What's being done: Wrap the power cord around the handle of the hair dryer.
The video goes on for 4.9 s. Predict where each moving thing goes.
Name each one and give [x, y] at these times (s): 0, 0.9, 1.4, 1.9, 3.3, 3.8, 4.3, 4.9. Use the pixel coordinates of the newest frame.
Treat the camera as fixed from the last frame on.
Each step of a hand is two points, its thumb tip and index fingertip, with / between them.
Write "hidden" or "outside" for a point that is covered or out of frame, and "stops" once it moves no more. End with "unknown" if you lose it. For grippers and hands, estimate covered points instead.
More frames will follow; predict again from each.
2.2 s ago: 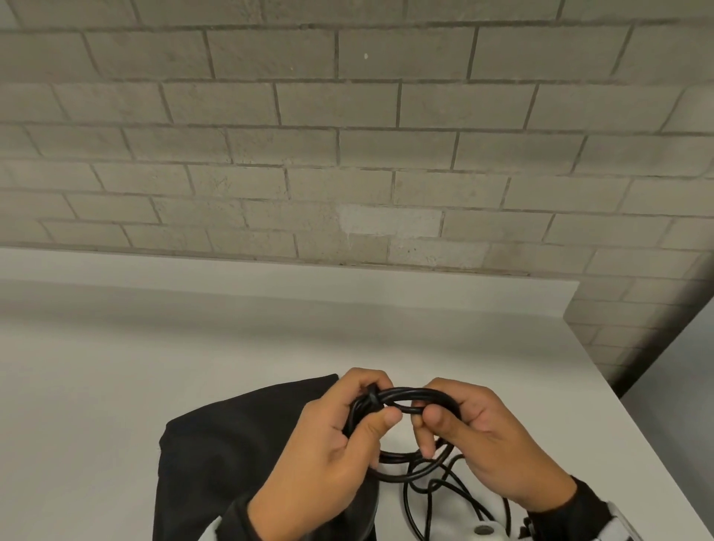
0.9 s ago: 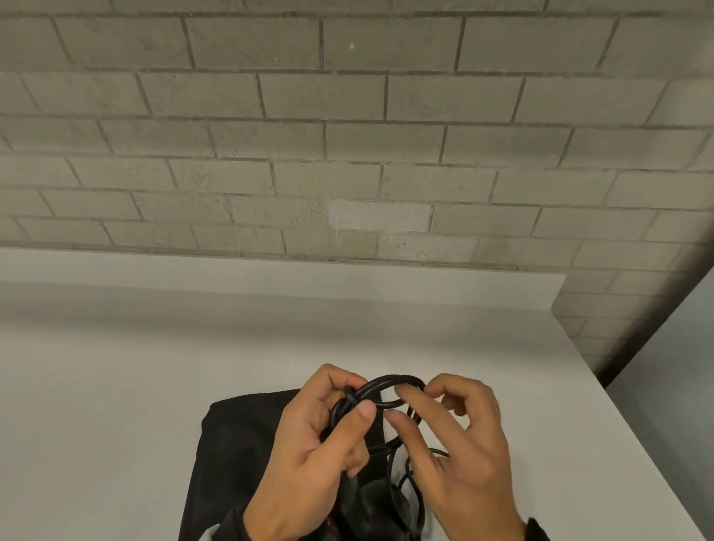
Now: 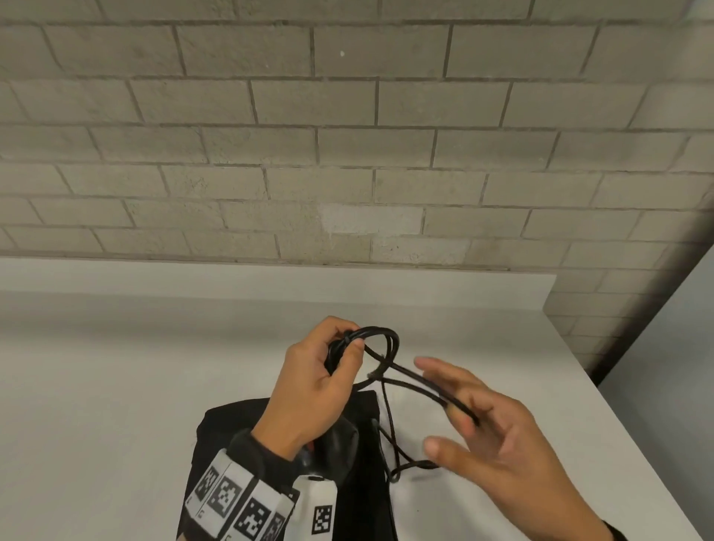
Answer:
black hair dryer: [331, 444] [316, 436] [315, 438] [325, 438] hidden [330, 444] [337, 456] [335, 470]
black power cord: [382, 374] [356, 363] [356, 362] [363, 354] hidden [375, 361] [375, 362] [387, 380]
left hand: [358, 341]/[366, 341] [310, 323]/[319, 326] [305, 325]/[313, 326] [326, 323]/[336, 325] unknown
right hand: [422, 451]/[462, 445] [518, 445]/[539, 474] [560, 457]/[606, 477] [526, 502]/[549, 448] unknown

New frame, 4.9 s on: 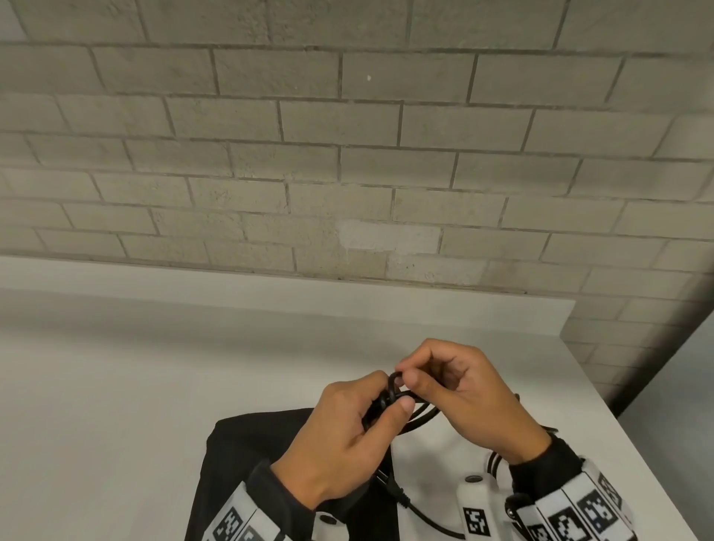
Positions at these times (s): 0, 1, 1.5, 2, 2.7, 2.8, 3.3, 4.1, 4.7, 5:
black hair dryer: [351, 495] [353, 469] [348, 463] [346, 460] [335, 450] [332, 452] [331, 451] [339, 453] stops
black power cord: [406, 404] [412, 387] [396, 378] [394, 381] [374, 368] [368, 371] [363, 370] [367, 368] [374, 376] [376, 381]
left hand: [412, 399]/[399, 424] [393, 372]/[398, 385] [384, 359]/[384, 370] [377, 353]/[376, 356] [341, 327]/[342, 335] [334, 327]/[337, 336] [326, 326]/[329, 335] [352, 331]/[348, 340] [354, 336]/[352, 344] [366, 345]/[363, 349]
right hand: [403, 380]/[400, 376] [400, 406]/[404, 371] [378, 405]/[375, 422] [412, 465]/[444, 468] [497, 489]/[517, 474] unknown

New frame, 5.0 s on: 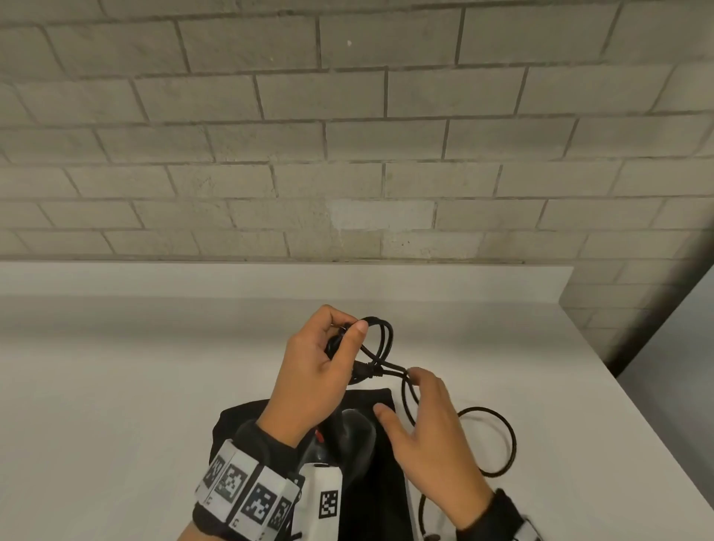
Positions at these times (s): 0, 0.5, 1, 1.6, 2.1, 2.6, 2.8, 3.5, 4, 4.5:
black hair dryer: [346, 440] [340, 439] [345, 442] [361, 472] [364, 463] [363, 450] [363, 450] [356, 444] [352, 434] [345, 432]
black power cord: [377, 361] [364, 363] [376, 363] [414, 379] [415, 379] [407, 376] [407, 378] [398, 357] [389, 356] [380, 367]
left hand: [364, 326]/[362, 331] [346, 320]/[347, 331] [358, 331]/[356, 347] [423, 388]/[403, 387] [408, 380]/[394, 382] [400, 367]/[399, 357] [400, 365]/[400, 363] [383, 344]/[378, 346] [373, 328]/[382, 324] [346, 325]/[362, 339]
right hand: [375, 404]/[401, 366] [449, 495]/[446, 468] [412, 395]/[405, 395] [407, 329]/[399, 330] [413, 340]/[404, 349] [411, 390]/[410, 393] [412, 390]/[405, 392] [368, 386]/[362, 374] [401, 434]/[405, 417] [435, 482]/[459, 473]

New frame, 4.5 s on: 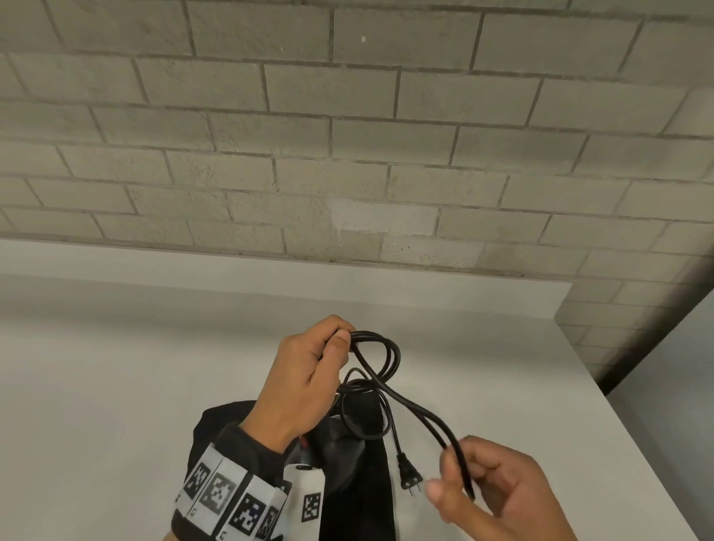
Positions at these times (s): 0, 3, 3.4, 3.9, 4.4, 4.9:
black hair dryer: [334, 446] [333, 445] [334, 446] [332, 448] [330, 460] [346, 495]
black power cord: [375, 379] [369, 360] [373, 364] [367, 366] [375, 375] [395, 394]
left hand: [342, 332]/[357, 348] [339, 326]/[351, 345] [350, 331]/[363, 347] [344, 336]/[360, 344] [366, 351]/[373, 362] [423, 409]/[406, 400]
right hand: [426, 507]/[450, 497] [469, 492]/[455, 476] [357, 400]/[365, 365] [436, 506]/[453, 483] [420, 414]/[408, 410] [397, 355]/[389, 358]

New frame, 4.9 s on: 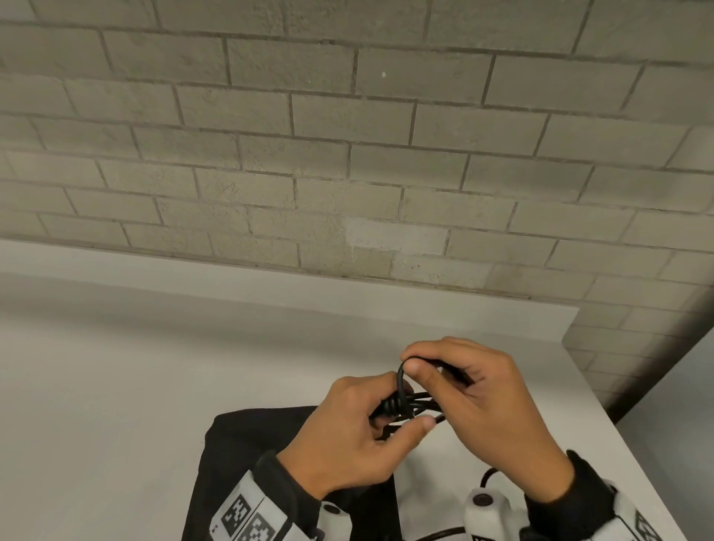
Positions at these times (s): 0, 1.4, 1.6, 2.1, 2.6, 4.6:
black hair dryer: [357, 496] [359, 466] [360, 455] [354, 459] [344, 442] hidden
black power cord: [406, 402] [412, 395] [409, 382] [401, 386] [374, 368] hidden
left hand: [432, 418]/[416, 409] [407, 373]/[408, 381] [389, 356]/[395, 366] [397, 369]/[398, 368] [365, 339]/[369, 339] unknown
right hand: [409, 364]/[402, 367] [408, 407]/[395, 396] [406, 409]/[416, 404] [391, 431]/[401, 454] [395, 527]/[415, 520] unknown

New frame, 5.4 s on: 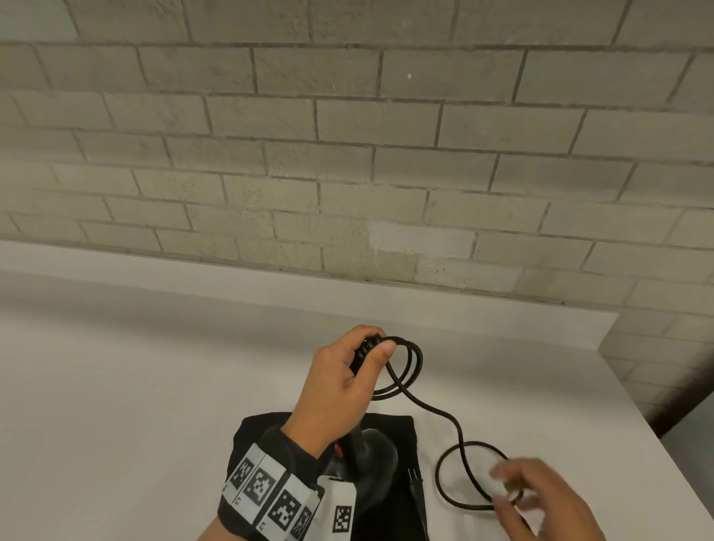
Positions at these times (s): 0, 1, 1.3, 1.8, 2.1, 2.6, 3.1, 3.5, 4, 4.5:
black hair dryer: hidden [377, 481] [381, 486] [381, 479] [386, 479] [381, 480] [383, 480] [383, 470] [381, 461] [383, 462]
black power cord: hidden [421, 388] [426, 392] [431, 394] [435, 396] [427, 392] [436, 394] [436, 389] stops

